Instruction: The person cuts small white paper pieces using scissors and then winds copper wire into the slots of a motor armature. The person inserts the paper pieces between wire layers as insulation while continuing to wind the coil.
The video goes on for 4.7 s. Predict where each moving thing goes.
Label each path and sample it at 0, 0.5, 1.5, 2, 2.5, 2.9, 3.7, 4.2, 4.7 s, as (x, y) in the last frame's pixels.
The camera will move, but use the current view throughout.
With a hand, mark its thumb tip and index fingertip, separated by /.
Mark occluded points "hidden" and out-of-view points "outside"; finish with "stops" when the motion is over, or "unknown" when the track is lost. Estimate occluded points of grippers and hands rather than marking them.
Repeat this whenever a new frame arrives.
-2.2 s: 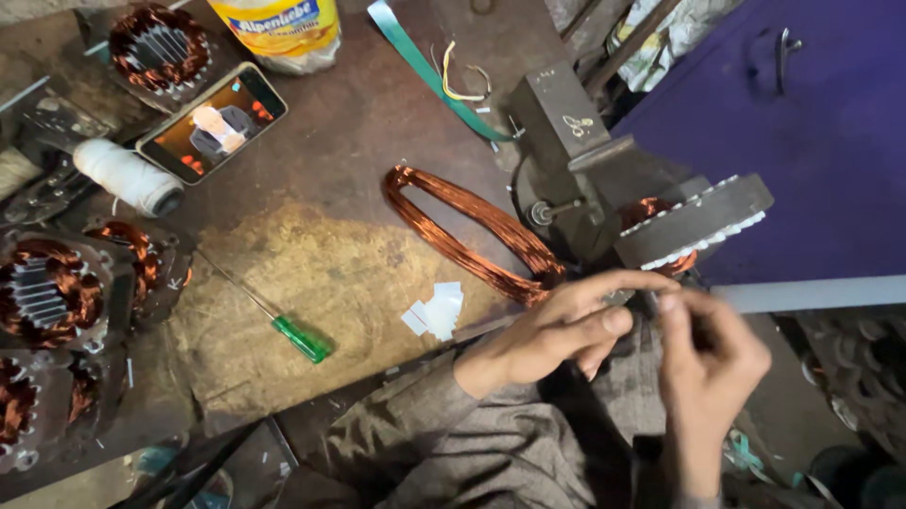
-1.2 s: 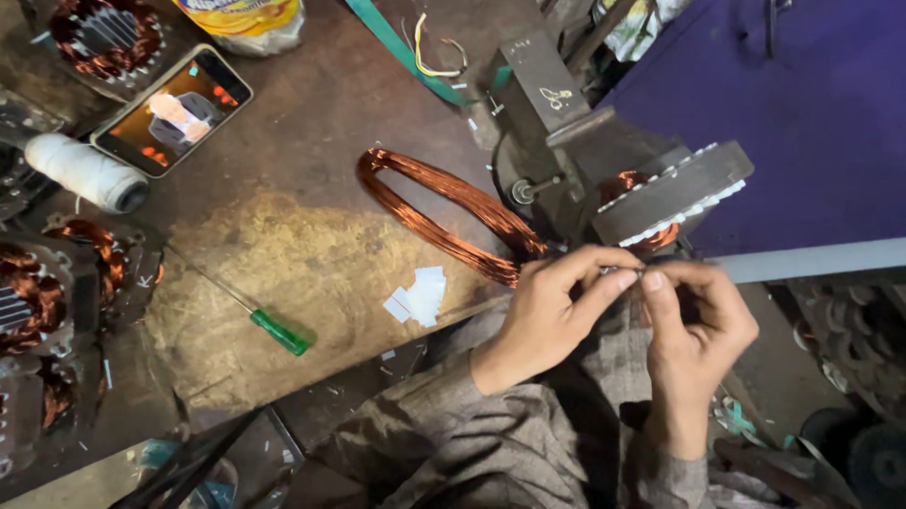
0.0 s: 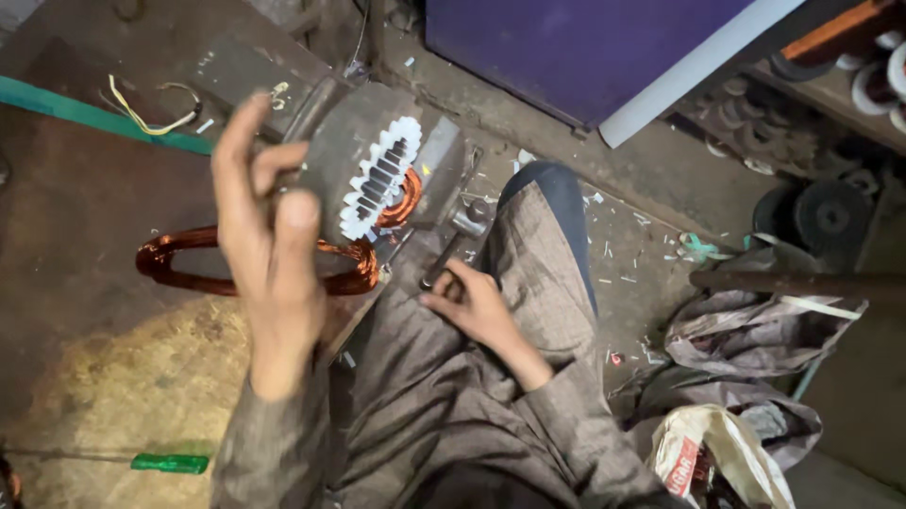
grey motor stator with white slot liners: (361, 167) (365, 162) (364, 194) (338, 166) (368, 169) (372, 157) (387, 156) (383, 172) (383, 172)
metal vise handle: (450, 252) (465, 196) hidden hidden hidden (448, 274) (494, 198) (484, 229) (484, 229)
left hand: (297, 201)/(262, 128) (335, 107)/(349, 75) (336, 142)/(362, 111) (283, 208)/(293, 124) (346, 236)/(307, 139) (344, 232)/(297, 133) (366, 222)/(319, 124) (292, 130)/(285, 108) (358, 118)/(351, 110)
right hand: (428, 296)/(443, 270) (487, 165)/(479, 149) (461, 236)/(473, 205) (445, 239)/(481, 195) (399, 241)/(472, 128) (414, 342)/(424, 313) (499, 162)/(493, 186) (528, 194)/(530, 198) (439, 155)/(455, 134)

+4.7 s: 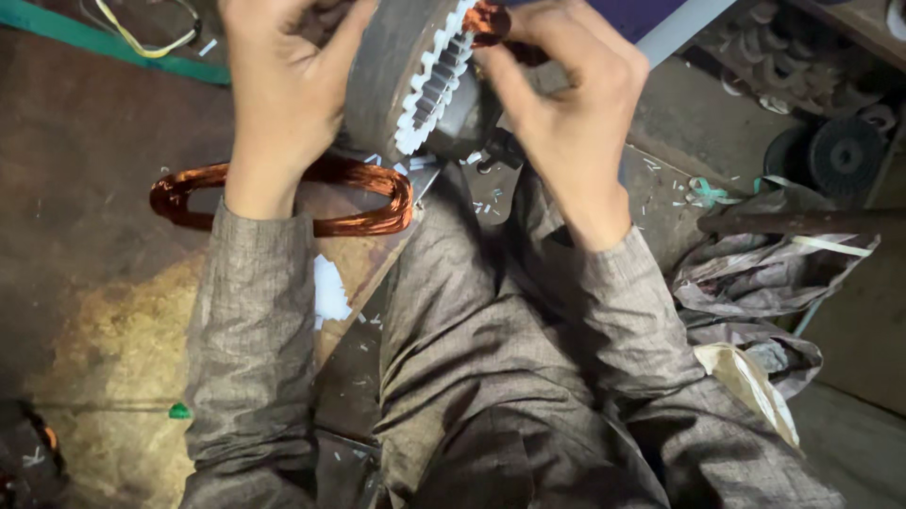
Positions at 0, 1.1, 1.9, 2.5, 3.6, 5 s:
small copper wire coil: hidden hidden hidden hidden (233, 169) (529, 153)
left hand: (376, 3)/outside (378, 118)/(382, 75) (394, 131)/(383, 68) (237, 314)/(229, 305) unknown
right hand: (483, 51)/(506, 18) (452, 93)/(514, 30) (455, 77)/(488, 30) (375, 271)/(379, 249) (386, 253)/(387, 240) (522, 191)/(533, 178)

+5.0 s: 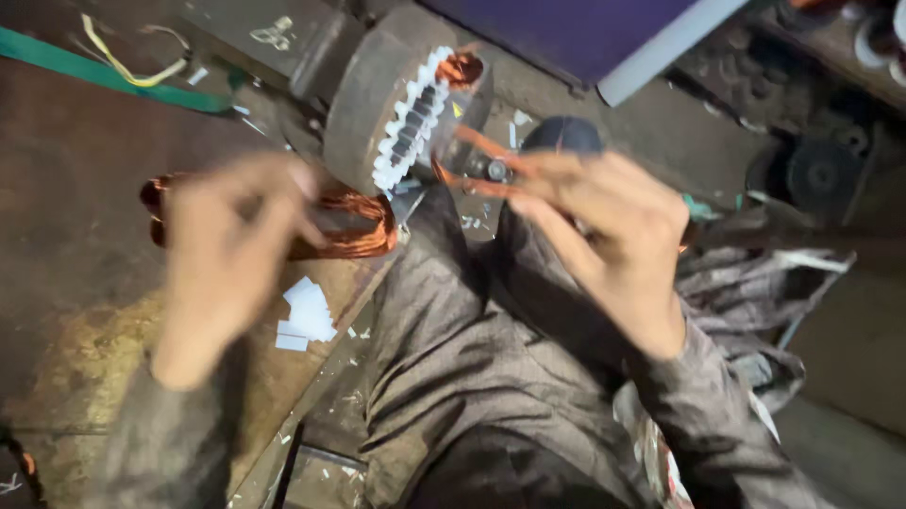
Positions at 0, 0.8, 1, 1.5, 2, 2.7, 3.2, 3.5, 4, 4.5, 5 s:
small copper wire coil: (503, 167) (427, 153) (434, 154) (434, 132) (444, 128) (473, 155) stops
small white paper piece: hidden hidden hidden hidden hidden hidden (340, 295) (391, 297) (438, 181) (435, 115) hidden
left hand: (317, 172)/(343, 178) (366, 77)/(368, 49) (362, 74)/(367, 50) (357, 89)/(348, 69) (360, 109)/(362, 75) (248, 213)/(226, 193) (350, 338)/(329, 318) (399, 310)/(387, 294) (404, 229)/(335, 180) (416, 177)/(355, 96) (417, 176)/(357, 91)
right hand: (497, 199)/(507, 188) (469, 116)/(470, 104) (466, 114)/(468, 98) (423, 141)/(448, 114) (457, 164)/(463, 149) (350, 323)/(324, 300) (373, 316)/(362, 304) (406, 301)/(400, 285) (452, 205)/(463, 193) (451, 124)/(468, 120) (410, 204)/(428, 135)

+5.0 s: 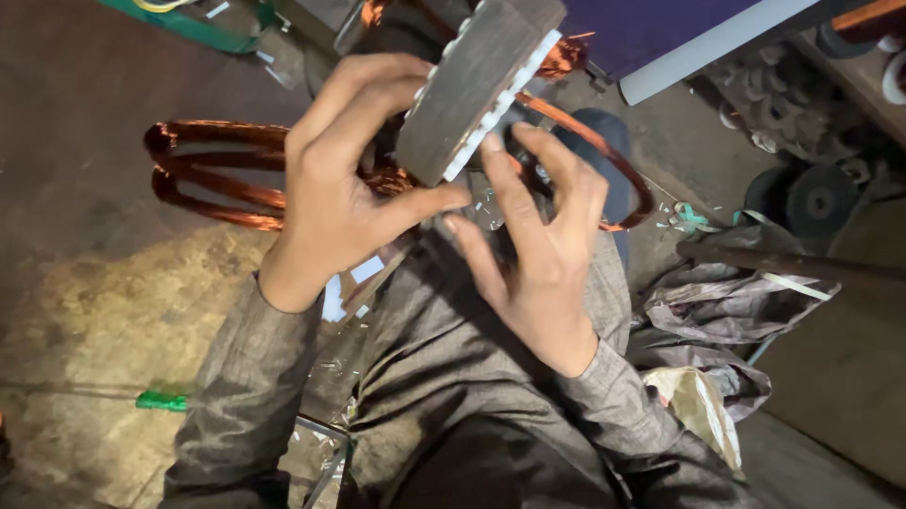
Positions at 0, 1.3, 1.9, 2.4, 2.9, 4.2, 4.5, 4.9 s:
small copper wire coil: (566, 144) (566, 144) (566, 144) (576, 162) (591, 155) (576, 160) stops
small white paper piece: hidden hidden hidden hidden (498, 162) (498, 162) (415, 267) (463, 280)
small white paper piece: hidden (484, 292) (527, 122) hidden hidden hidden hidden hidden
left hand: (479, 200)/(430, 91) (473, 291)/(453, 263) (490, 228)/(453, 71) (430, 60)/(422, 39) (456, 66)/(444, 36) (308, 234)/(303, 234) (382, 280)/(372, 274) (442, 299)/(434, 268)
right hand: (458, 221)/(499, 156) (490, 277)/(499, 262) (538, 121)/(559, 113) (543, 212)/(560, 200) (536, 214)/(553, 194) (427, 275)/(420, 259) (423, 270)/(420, 253) (458, 283)/(461, 271)

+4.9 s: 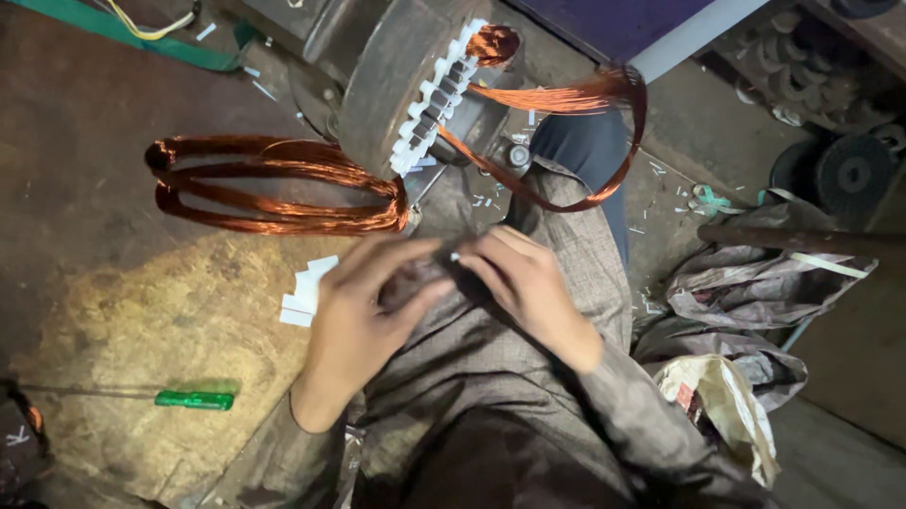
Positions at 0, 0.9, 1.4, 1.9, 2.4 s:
small copper wire coil: (552, 134) (552, 134) (552, 134) (563, 168) (505, 177)
small white paper piece: (454, 257) (475, 130) hidden hidden hidden
left hand: (442, 282)/(431, 251) (397, 200)/(377, 83) (391, 202)/(379, 91) (490, 253)/(542, 202) (371, 282)/(479, 246)
right hand: (463, 269)/(464, 257) (483, 146)/(506, 142) (428, 223)/(465, 140) (579, 291)/(573, 230) (540, 210)/(527, 177)

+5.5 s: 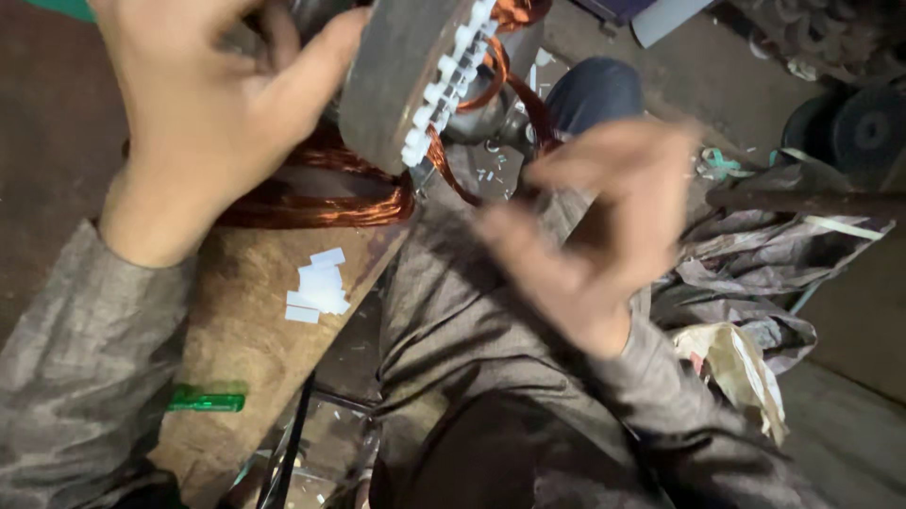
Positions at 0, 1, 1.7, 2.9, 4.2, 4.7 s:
larger copper wire coil: (488, 148) (483, 107) (498, 98) (477, 130) (501, 133) (474, 134)
left hand: (349, 18)/(316, 18) (377, 83)/(380, 50) (370, 69)/(398, 8) (364, 8)/(314, 12) (413, 104)/(330, 64) (429, 122)/(362, 78)
right hand: (455, 161)/(536, 119) (484, 153)/(488, 110) (458, 107)/(474, 105) (515, 110)/(507, 88) (557, 181)/(525, 159) (534, 217)/(524, 205)

